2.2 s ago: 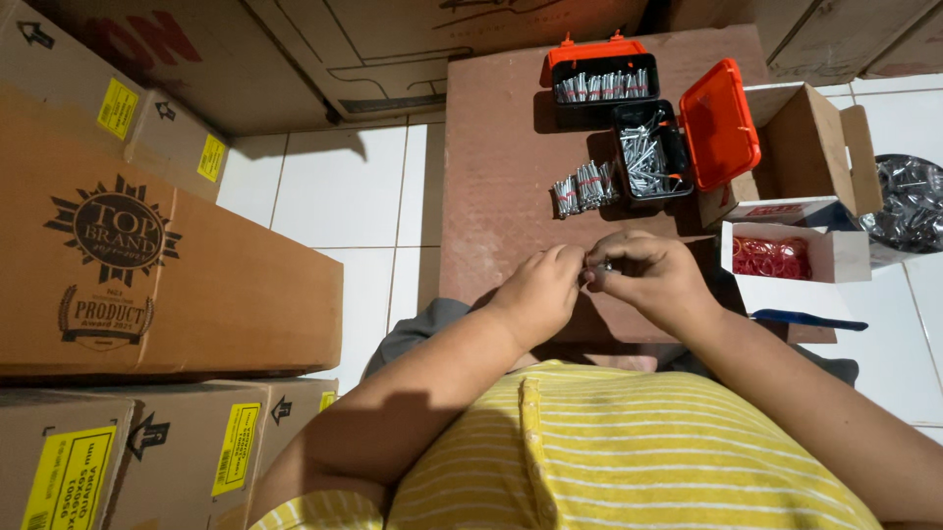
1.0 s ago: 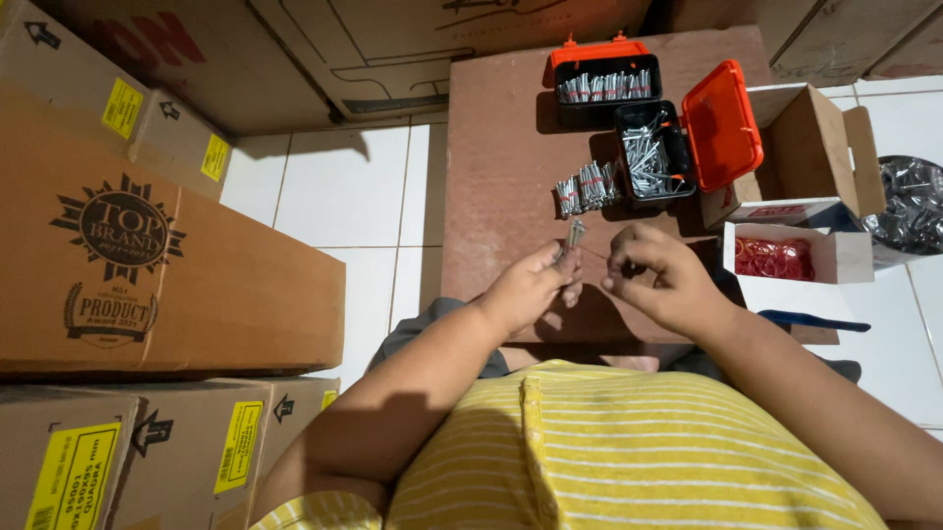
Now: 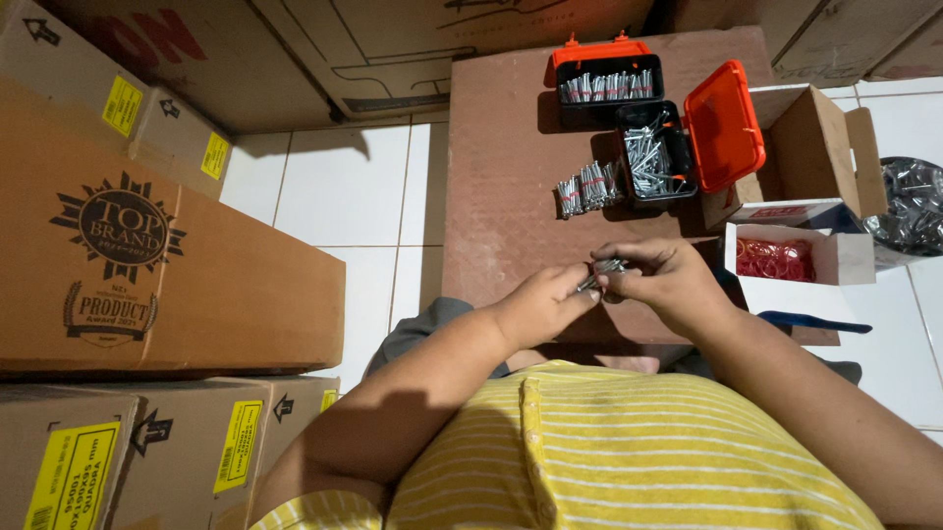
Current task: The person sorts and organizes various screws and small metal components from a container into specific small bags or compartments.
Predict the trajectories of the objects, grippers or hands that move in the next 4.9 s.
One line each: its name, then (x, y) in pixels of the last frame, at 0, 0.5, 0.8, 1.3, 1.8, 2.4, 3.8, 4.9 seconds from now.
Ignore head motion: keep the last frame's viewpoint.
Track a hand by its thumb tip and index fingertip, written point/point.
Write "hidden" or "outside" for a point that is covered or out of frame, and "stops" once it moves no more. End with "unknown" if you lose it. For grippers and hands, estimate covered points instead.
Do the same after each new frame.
bundle of silver nails: (600, 274) (594, 265) (594, 266) (572, 248) (571, 246) (592, 275) (577, 244) (591, 274)
red rubber band: (595, 275) (593, 267) (594, 266) (596, 255) (591, 258) (589, 275) (592, 259) (585, 274)
left hand: (605, 292)/(584, 290) (592, 264)/(606, 274) (599, 265)/(614, 267) (577, 252)/(588, 261) (574, 248)/(581, 258) (587, 283)/(576, 281) (575, 252)/(587, 253) (570, 286)/(571, 281)
right hand: (600, 282)/(600, 251) (590, 299)/(600, 232) (587, 291)/(590, 229) (595, 285)/(602, 243) (663, 237)/(666, 261) (604, 291)/(600, 262) (660, 243)/(644, 253) (588, 289)/(596, 260)

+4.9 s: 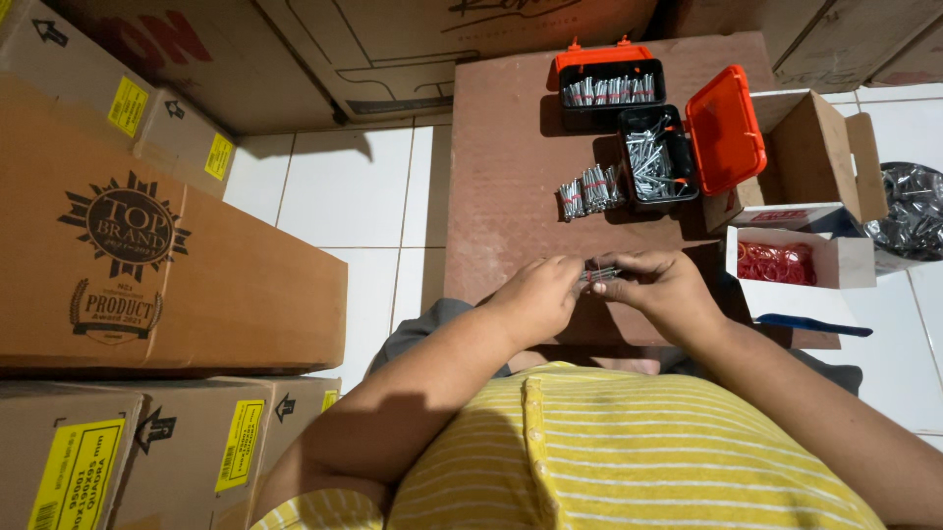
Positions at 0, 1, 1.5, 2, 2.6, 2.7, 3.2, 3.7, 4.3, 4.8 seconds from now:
bundle of silver nails: (594, 275) (585, 286) (587, 285) (578, 287) (553, 261) (556, 264) (567, 288) (566, 284) (570, 187) (563, 188)
red rubber band: (588, 275) (582, 286) (584, 285) (575, 287) (554, 260) (556, 264) (567, 286) hidden hidden hidden
left hand: (572, 287)/(573, 282) (588, 299)/(577, 286) (557, 290)/(564, 285) (550, 291)/(555, 281) (557, 252)/(555, 233) (562, 260)/(562, 241) (576, 280)/(576, 265) (583, 281)/(569, 273) (548, 260)/(547, 243) (541, 258)/(541, 243)
right hand: (591, 290)/(599, 262) (599, 297)/(591, 280) (594, 292)/(588, 277) (587, 302)/(585, 280) (566, 284)/(565, 273) (565, 285)/(564, 270) (562, 316)/(563, 260) (562, 311)/(564, 258) (565, 205)/(586, 187) (561, 191)/(574, 183)

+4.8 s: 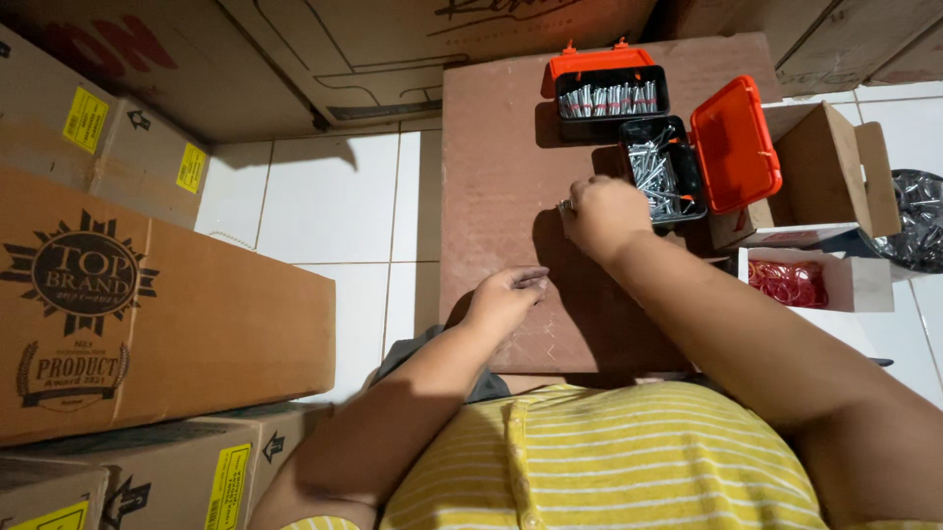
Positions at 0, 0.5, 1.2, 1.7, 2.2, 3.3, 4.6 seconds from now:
left hand: (545, 285)/(545, 268) (548, 295)/(546, 277) (553, 299)/(549, 284) (556, 302)/(551, 287) (563, 310)/(563, 292) (569, 303)/(564, 284) (574, 302)/(573, 288)
right hand: (566, 214)/(579, 204) (657, 184)/(643, 179) (665, 179)/(667, 188) (666, 200)/(655, 179) (582, 307)/(584, 288) (666, 190)/(660, 177) (597, 304)/(604, 292)

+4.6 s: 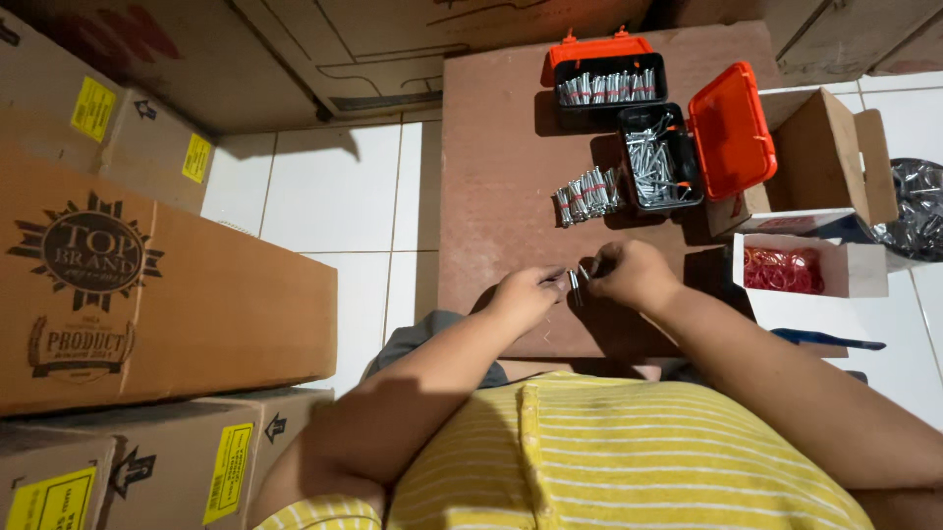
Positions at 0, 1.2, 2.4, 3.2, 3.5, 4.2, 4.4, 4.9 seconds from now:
right hand: (590, 288)/(597, 276) (581, 290)/(588, 279) (651, 157)/(655, 165) (655, 151)/(655, 150) (683, 182)/(681, 181) (601, 296)/(606, 288) (604, 275)/(609, 263) (595, 296)/(603, 281)

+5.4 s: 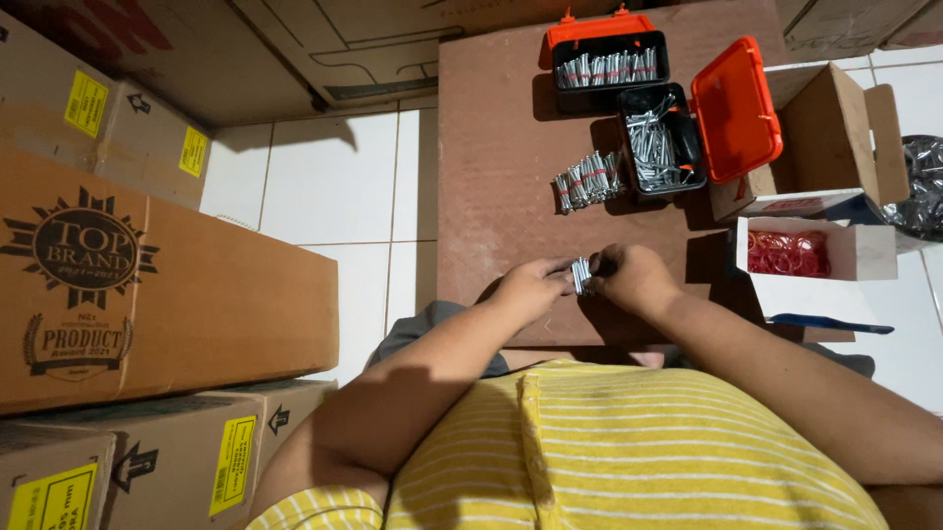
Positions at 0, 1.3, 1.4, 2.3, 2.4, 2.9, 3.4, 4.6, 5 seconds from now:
left hand: (575, 274)/(574, 259) (554, 264)/(558, 246) (553, 264)/(558, 246) (553, 266)/(559, 247) (554, 266)/(558, 248) (559, 268)/(562, 251) stops
right hand: (596, 283)/(599, 271) (649, 174)/(642, 158) (653, 170)/(649, 160) (656, 163)/(649, 155) (657, 159)/(650, 149) (641, 187)/(642, 176) (579, 264)/(583, 251) (651, 178)/(643, 161) (647, 170)/(645, 162)

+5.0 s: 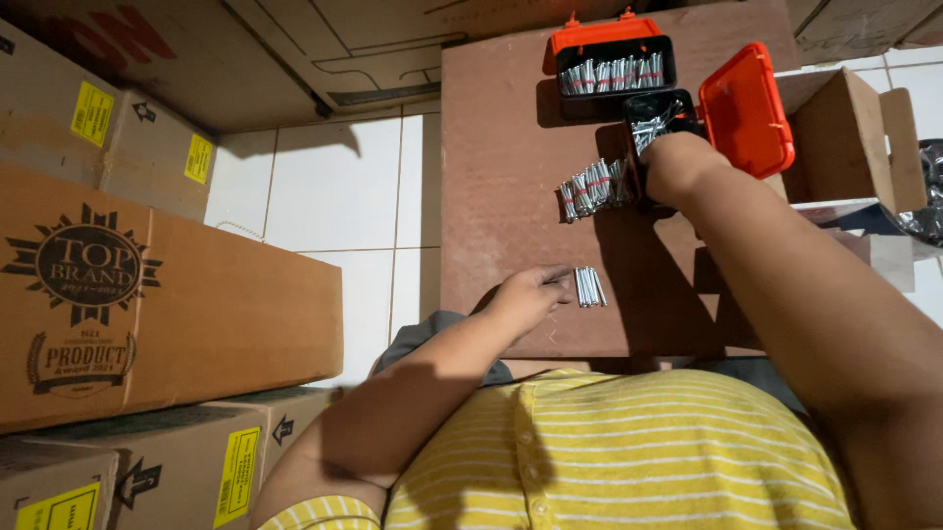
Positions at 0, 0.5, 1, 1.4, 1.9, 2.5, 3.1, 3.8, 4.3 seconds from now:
left hand: (566, 284)/(569, 266) (567, 283)/(568, 267) (567, 285)/(569, 267) (567, 285)/(568, 267) (576, 286)/(575, 268) (573, 289)/(576, 271) (577, 289)/(571, 276) stops
right hand: (654, 181)/(652, 172) (647, 184)/(649, 174) (664, 155)/(667, 149) (660, 167)/(668, 153) (610, 274)/(611, 263) (599, 304)/(594, 293) (613, 288)/(615, 276) (591, 291)/(598, 282) (587, 295)/(589, 286)

